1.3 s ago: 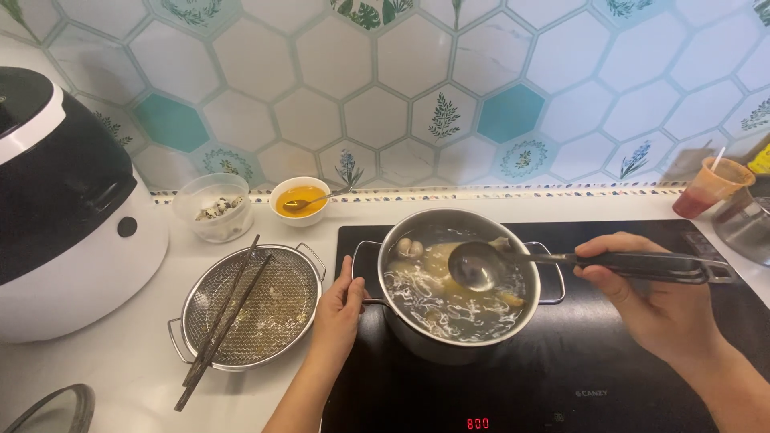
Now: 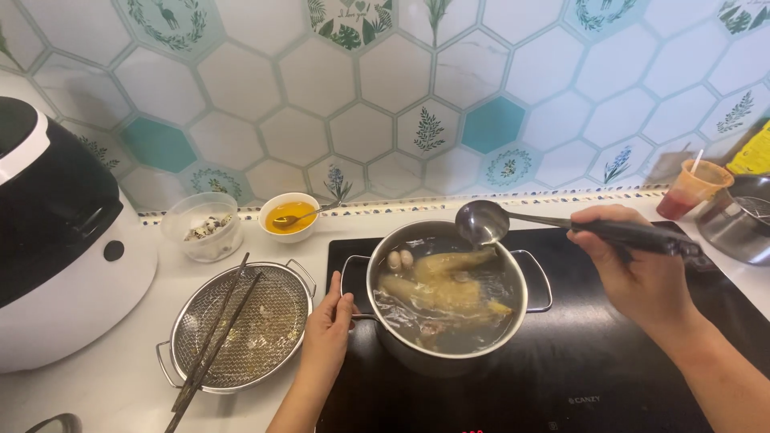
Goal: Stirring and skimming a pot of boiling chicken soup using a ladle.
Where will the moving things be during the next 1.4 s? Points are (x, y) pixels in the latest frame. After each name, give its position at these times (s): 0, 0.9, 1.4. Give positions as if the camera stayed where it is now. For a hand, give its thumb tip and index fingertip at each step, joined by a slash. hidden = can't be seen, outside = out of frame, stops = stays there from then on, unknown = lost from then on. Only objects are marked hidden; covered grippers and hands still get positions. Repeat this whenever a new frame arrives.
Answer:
metal ladle with black handle: (559, 224) (541, 275) (491, 247)
right hand: (578, 239)/(579, 221) (570, 248)/(558, 252) (521, 230)/(512, 226)

